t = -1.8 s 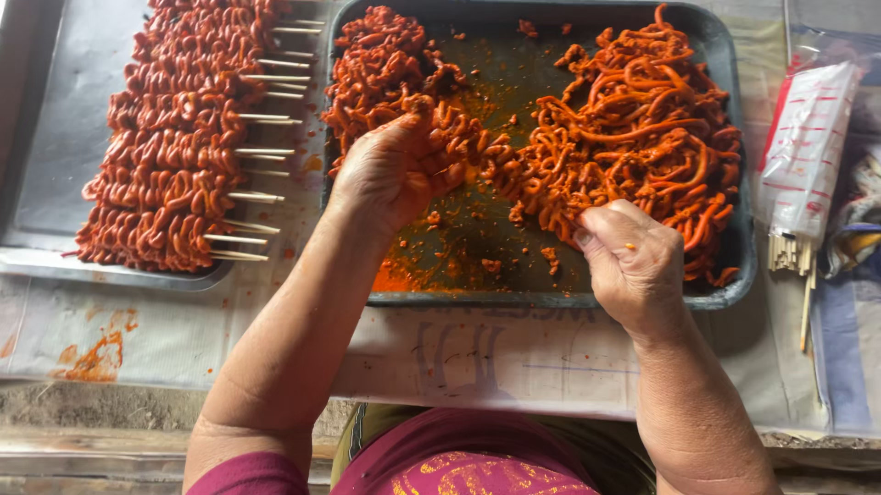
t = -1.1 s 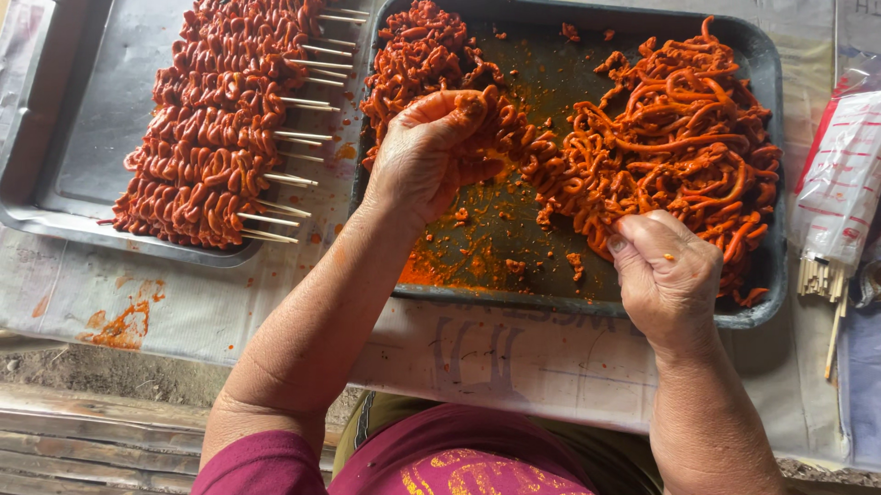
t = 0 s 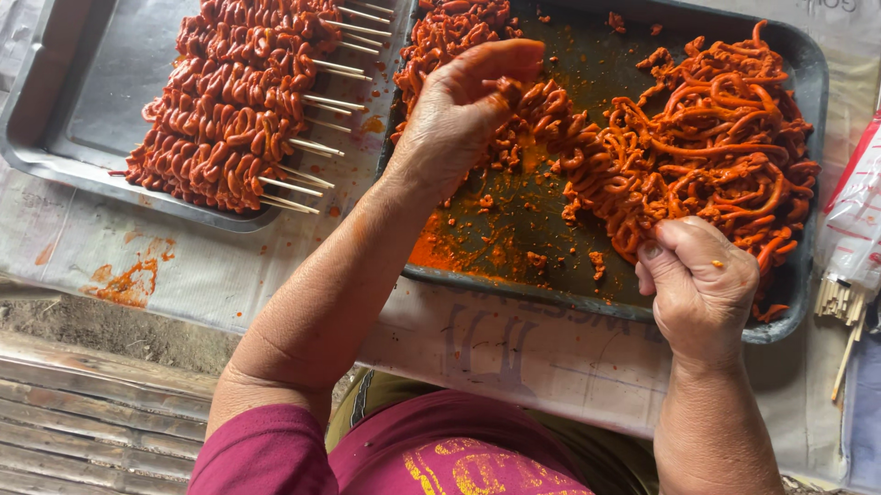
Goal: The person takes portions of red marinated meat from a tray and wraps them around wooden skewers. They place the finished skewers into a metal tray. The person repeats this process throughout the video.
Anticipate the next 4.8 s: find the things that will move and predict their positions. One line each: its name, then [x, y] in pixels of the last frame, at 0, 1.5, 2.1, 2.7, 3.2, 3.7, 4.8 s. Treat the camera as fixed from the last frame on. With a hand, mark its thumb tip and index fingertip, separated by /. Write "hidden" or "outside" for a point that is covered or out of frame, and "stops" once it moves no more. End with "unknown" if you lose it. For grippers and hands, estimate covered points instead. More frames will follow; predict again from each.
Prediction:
left hand: [523, 88]/[536, 54] [527, 104]/[535, 92] [526, 91]/[534, 64] [506, 87]/[509, 67] [513, 95]/[511, 75] [503, 83]/[500, 104] [519, 90]/[529, 89]

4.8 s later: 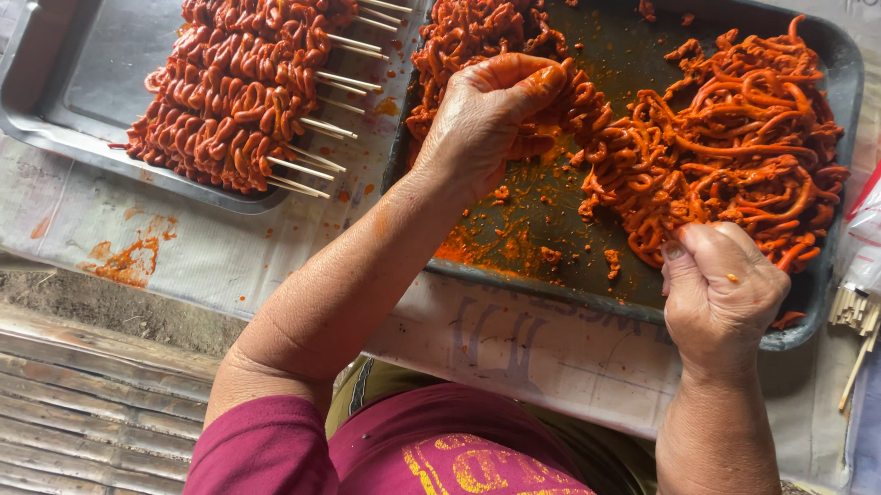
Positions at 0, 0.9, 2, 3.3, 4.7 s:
wooden skewer loaded with red meat: [622, 162] [620, 164] [620, 171] [624, 160] [669, 177]
left hand: [554, 77]/[563, 76] [558, 86]/[567, 74] [553, 80]/[565, 71] [544, 99]/[566, 94] [573, 248]/[610, 188]
right hand: [672, 236]/[674, 240] [670, 243]/[670, 248] [670, 255]/[674, 245] [660, 248]/[660, 252] [717, 293]/[685, 277]

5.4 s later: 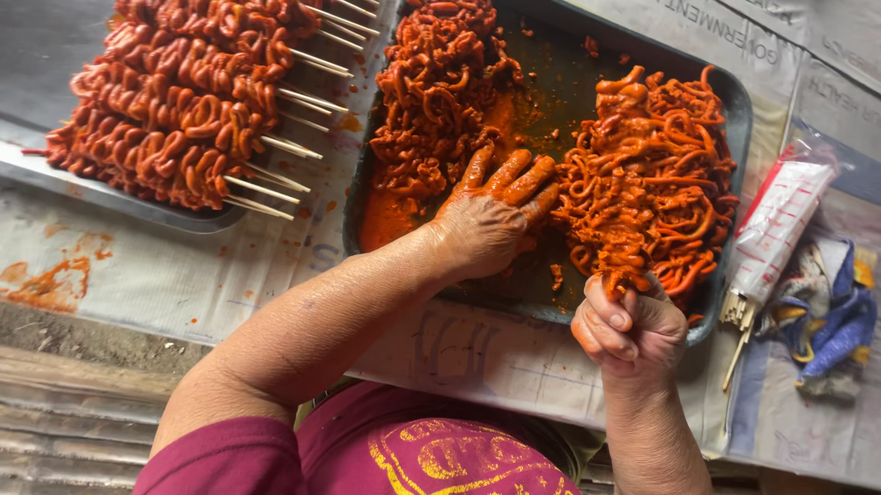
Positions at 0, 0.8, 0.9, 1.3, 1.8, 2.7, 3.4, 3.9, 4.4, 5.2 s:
wooden skewer loaded with red meat: [619, 190] [548, 199] [518, 197] [230, 74] outside outside outside outside outside hidden
left hand: [529, 249]/[557, 187] [529, 229]/[552, 173] [536, 239]/[554, 184] [545, 237]/[564, 187] [533, 249]/[558, 196] [546, 247]/[564, 184] [547, 230]/[562, 190] [549, 231]/[560, 187] [547, 245]/[568, 182] [491, 130]/[511, 97]
right hand: [639, 293]/[616, 265] [604, 310]/[574, 317] [588, 295]/[564, 293] [445, 141]/[429, 134] [393, 0]/outside outside outside outside [429, 27]/[428, 12] [565, 366]/[572, 358]

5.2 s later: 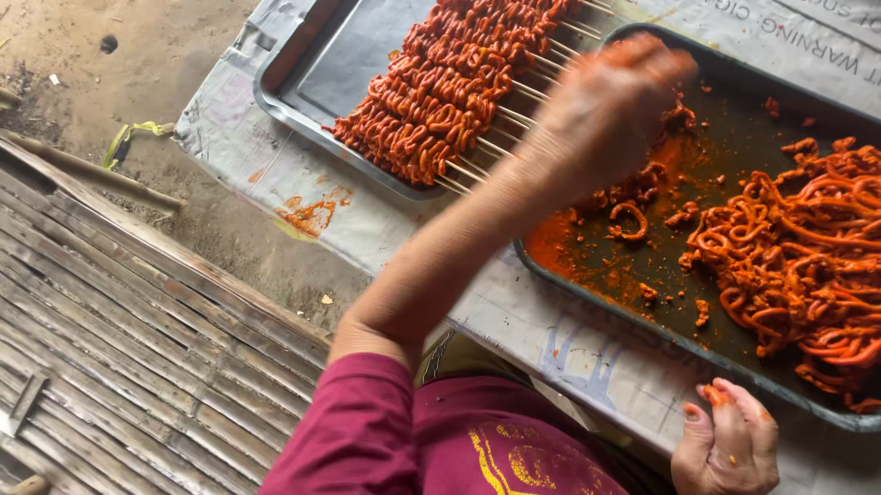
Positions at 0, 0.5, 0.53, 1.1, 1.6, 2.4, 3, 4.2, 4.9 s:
thin wooden skewer: hidden hidden hidden hidden hidden outside outside [880, 484] [863, 370]
strand of red marinated meat: [628, 221] [628, 221] [628, 221] [628, 221] [628, 221] [628, 221] [628, 221] [628, 221] [674, 225]
left hand: [666, 93]/[693, 59] [495, 105]/[500, 43] [494, 108]/[498, 44] [385, 103]/[351, 46] [322, 136]/[320, 142] [367, 116]/[358, 66] [713, 296]/[777, 225] [606, 205]/[609, 212] [589, 202]/[588, 206]
right hand: [697, 397]/[708, 388] [680, 399]/[696, 395] [680, 399]/[696, 395] [663, 419]/[687, 409] [655, 428]/[676, 419] [671, 421]/[686, 405] [660, 414]/[682, 407] outside outside

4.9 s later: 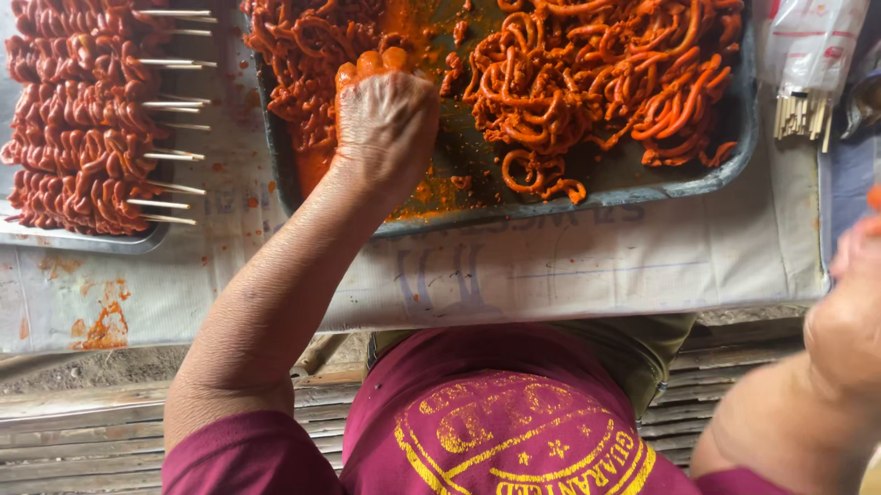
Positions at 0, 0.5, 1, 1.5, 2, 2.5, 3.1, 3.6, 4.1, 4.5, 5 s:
thin wooden skewer: [732, 106] outside [539, 36] [493, 77] [498, 69] [498, 68] [513, 47] [503, 56] [502, 73] [507, 84] [505, 86]
strand of red marinated meat: [456, 104] [475, 78] [425, 40] [428, 32] [441, 24] [447, 26] [495, 31] [458, 16] [462, 36] [461, 46] [454, 52]
left hand: [401, 109]/[405, 113] [452, 74]/[471, 45] [415, 16]/[427, 6] [416, 10]/outside [429, 17]/[436, 6] [435, 20]/[444, 10] [472, 31]/[472, 24] [429, 11]/outside [444, 34]/[452, 13] [445, 39]/outside [426, 26]/[427, 7]
right hand: [875, 241]/[853, 217] [629, 70]/[634, 60] [577, 101]/[588, 97] [554, 128]/[556, 116] [557, 120]/[554, 112] [558, 120]/[554, 111] [555, 110]/[559, 101] [557, 111]/[552, 99] [557, 118]/[550, 105] [554, 128]/[552, 115] [556, 124]/[554, 119]

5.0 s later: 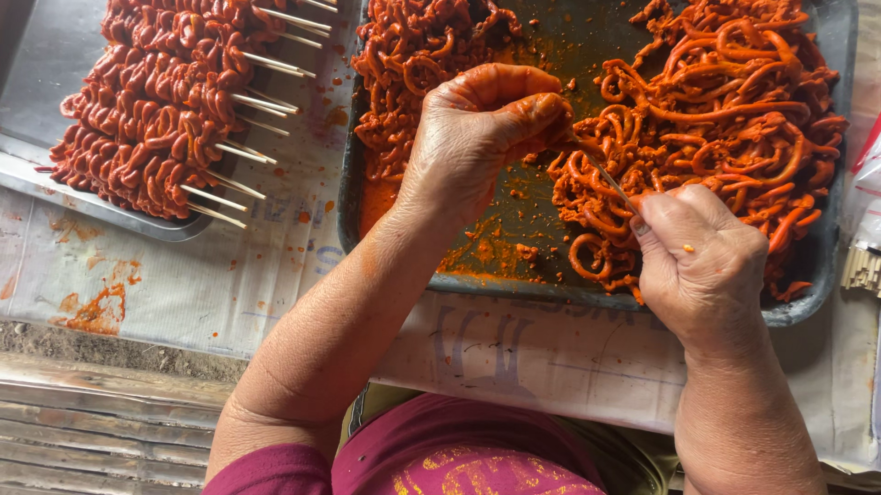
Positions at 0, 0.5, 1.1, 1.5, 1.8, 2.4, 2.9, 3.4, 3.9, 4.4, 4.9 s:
thin wooden skewer: [606, 176] [605, 182] [603, 183] [686, 164] [766, 146] [737, 149] [794, 124] [731, 88] [628, 146] [626, 141] [630, 138]
strand of red marinated meat: [570, 135] [578, 143] [568, 141] [644, 183] [766, 145] [730, 147] [790, 123] [744, 147] [656, 182] stops
strand of red marinated meat: hidden hidden hidden hidden hidden [577, 218] [669, 114] [565, 100] [565, 80] [566, 82] [577, 91]
left hand: [547, 104]/[547, 85] [557, 118]/[554, 97] [559, 127]/[557, 94] [621, 192]/[617, 161] [575, 259]/[583, 255] [576, 219]/[591, 206] [627, 171]/[654, 113] [564, 93]/[570, 64] [547, 38]/[564, 30] [556, 46]/[569, 34] [566, 56]/[574, 43]
right hand: [638, 218]/[641, 215] [635, 220]/[639, 218] [641, 233]/[643, 223] [685, 222]/[683, 215] [767, 221]/[774, 215] [771, 225]/[773, 216] [802, 195]/[808, 186] [760, 190]/[768, 193] [681, 219]/[687, 216] [678, 214]/[684, 213] [679, 213]/[685, 206]

